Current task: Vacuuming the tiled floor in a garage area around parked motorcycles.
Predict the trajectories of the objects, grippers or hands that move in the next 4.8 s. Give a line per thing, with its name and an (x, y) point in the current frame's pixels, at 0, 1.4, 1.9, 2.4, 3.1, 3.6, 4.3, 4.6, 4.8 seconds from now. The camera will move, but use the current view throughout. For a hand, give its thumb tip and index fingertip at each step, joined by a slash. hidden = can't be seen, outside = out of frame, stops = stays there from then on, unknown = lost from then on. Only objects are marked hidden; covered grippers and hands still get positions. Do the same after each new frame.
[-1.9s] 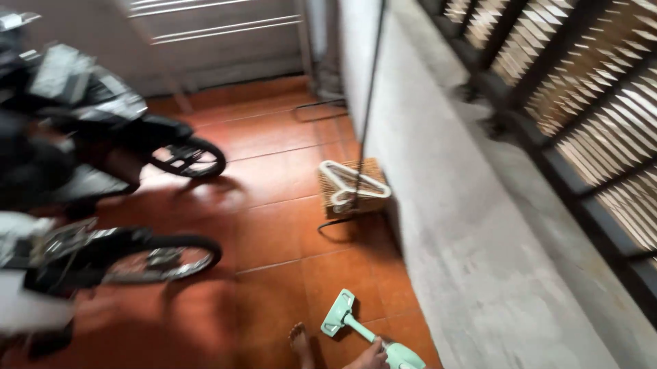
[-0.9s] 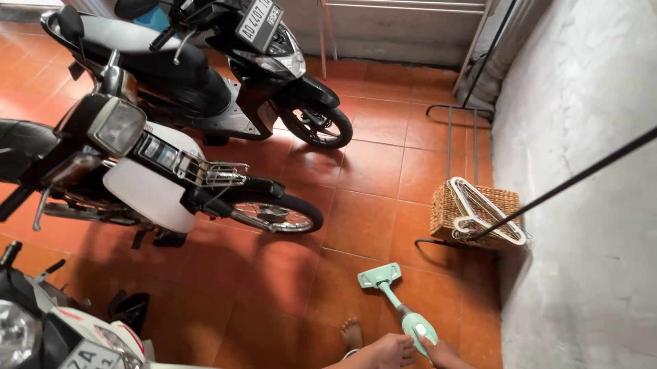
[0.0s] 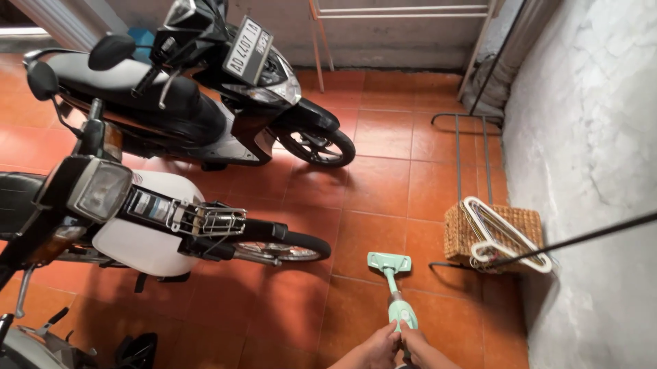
mint green stick vacuum cleaner: (397, 298) (397, 216) (399, 189) (401, 164) (412, 101) (408, 77) (393, 40) (381, 25) (369, 20)
left hand: (396, 320)/(416, 334) (400, 218)/(420, 231) unknown
right hand: (401, 318)/(397, 337) (404, 236)/(401, 251) unknown

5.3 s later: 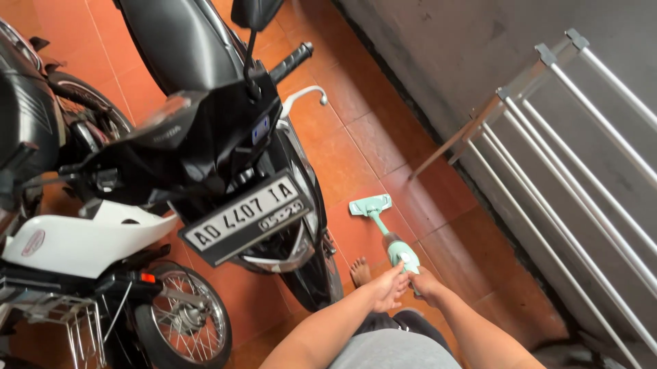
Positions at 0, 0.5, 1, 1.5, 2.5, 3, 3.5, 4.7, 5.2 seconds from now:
mint green stick vacuum cleaner: (392, 242) (385, 168) (370, 118) (344, 65) outside outside outside outside outside
left hand: (401, 261)/(411, 274) (393, 178)/(404, 194) (377, 113)/(387, 128) (338, 62)/(355, 75) outside outside outside outside outside
right hand: (405, 270)/(403, 274) (399, 195)/(398, 199) (385, 134)/(380, 139) (353, 83)/(349, 91) outside/(311, 6) outside/(299, 5) outside/(300, 9) outside outside

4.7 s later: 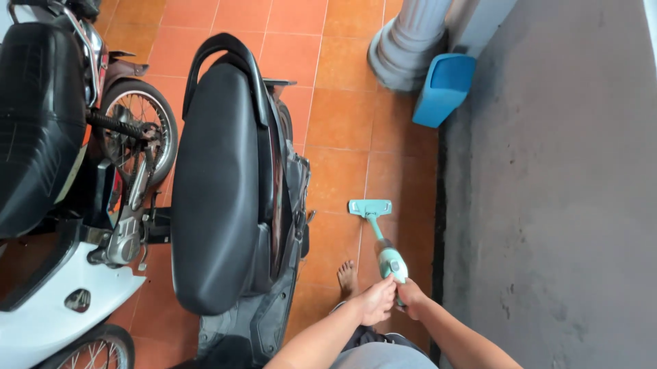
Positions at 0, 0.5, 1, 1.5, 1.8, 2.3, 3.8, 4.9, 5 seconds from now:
mint green stick vacuum cleaner: (385, 247) (395, 236) (396, 239) (394, 219) (383, 220) (367, 186) (301, 126) (277, 56) (273, 49)
left hand: (392, 272)/(396, 284) (401, 262)/(408, 277) (401, 261)/(409, 277) (405, 228)/(415, 244) (393, 221)/(406, 239) (375, 185)/(388, 203) (304, 117)/(320, 132) (278, 38)/(297, 49) (273, 30)/(292, 38)
right hand: (394, 277)/(389, 280) (402, 269)/(397, 274) (403, 266)/(396, 274) (410, 243)/(409, 249) (402, 244)/(402, 249) (386, 212)/(386, 217) (317, 143)/(322, 150) (300, 65)/(305, 69) (296, 59)/(300, 62)

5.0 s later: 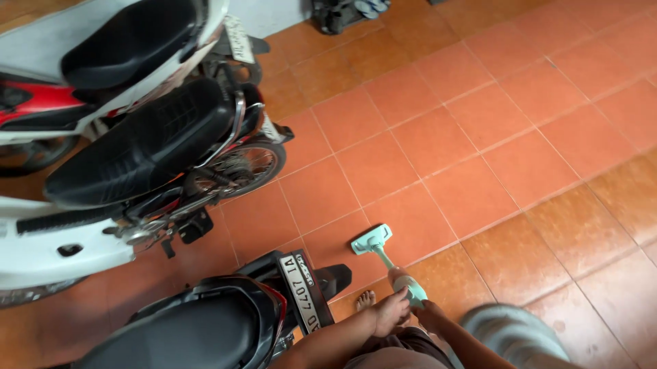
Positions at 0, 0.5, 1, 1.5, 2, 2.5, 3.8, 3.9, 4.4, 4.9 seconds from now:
mint green stick vacuum cleaner: (397, 275) (391, 223) (391, 198) (366, 182) (351, 185) (330, 181) (324, 176) (320, 177) (300, 187) (284, 193)
left hand: (405, 284)/(421, 304) (402, 224)/(411, 243) (405, 191)/(420, 204) (388, 171)/(404, 185) (368, 169)/(383, 180) (355, 167)/(372, 170) (334, 160)/(348, 155) (329, 162)/(343, 158) (308, 173)/(326, 169) (292, 178)/(307, 176)
right hand: (410, 305)/(413, 308) (415, 251)/(419, 252) (421, 215)/(421, 211) (399, 184)/(400, 181) (385, 181)/(385, 182) (358, 176)/(363, 177) (350, 168)/(358, 168) (346, 170)/(353, 171) (327, 179)/(335, 178) (312, 184)/(320, 184)

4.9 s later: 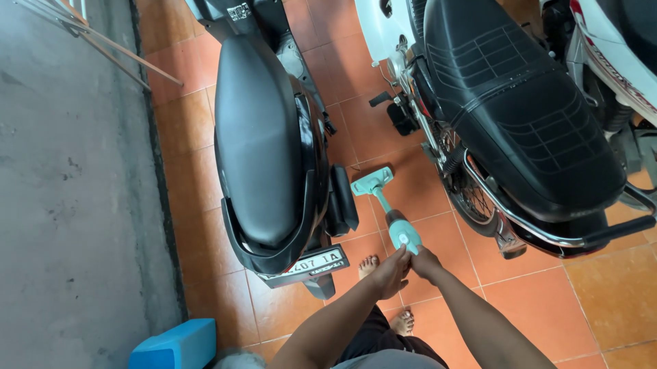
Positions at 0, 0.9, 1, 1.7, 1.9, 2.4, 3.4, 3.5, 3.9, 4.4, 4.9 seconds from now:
mint green stick vacuum cleaner: (396, 220) (408, 242) (409, 251) (419, 289) (429, 299) (448, 320) (424, 234) (434, 230) (475, 223) (538, 214) (618, 219)
left hand: (403, 244)/(414, 252) (408, 268)/(422, 274) (409, 277)/(422, 283) (418, 313)/(436, 324) (430, 315)/(438, 339) (458, 343)/(454, 358) (425, 241)/(409, 239) (428, 235)/(413, 232) (458, 239)/(444, 232) (538, 237)/(517, 228) (633, 244)/(599, 251)
right hand: (410, 251)/(411, 257) (418, 271)/(422, 274) (417, 279)/(422, 281) (428, 317)/(435, 311) (434, 326)/(441, 325) (445, 350)/(443, 355) (400, 233)/(396, 230) (403, 225)/(400, 224) (441, 221)/(439, 221) (506, 224)/(502, 221) (585, 237)/(572, 244)

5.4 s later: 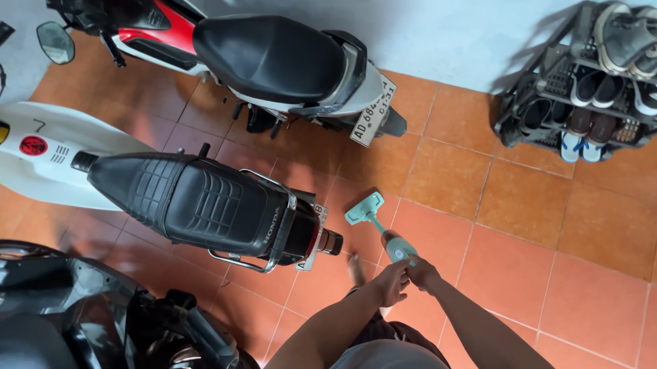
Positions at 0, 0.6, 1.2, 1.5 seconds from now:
mint green stick vacuum cleaner: (391, 240) (383, 212) (368, 170) (371, 162)
left hand: (408, 258)/(409, 266) (401, 226)/(408, 233) (384, 176)/(395, 182) (383, 164)/(395, 170)
right hand: (406, 264)/(409, 254) (400, 231)/(406, 225) (384, 189)/(386, 183) (386, 180)/(387, 177)

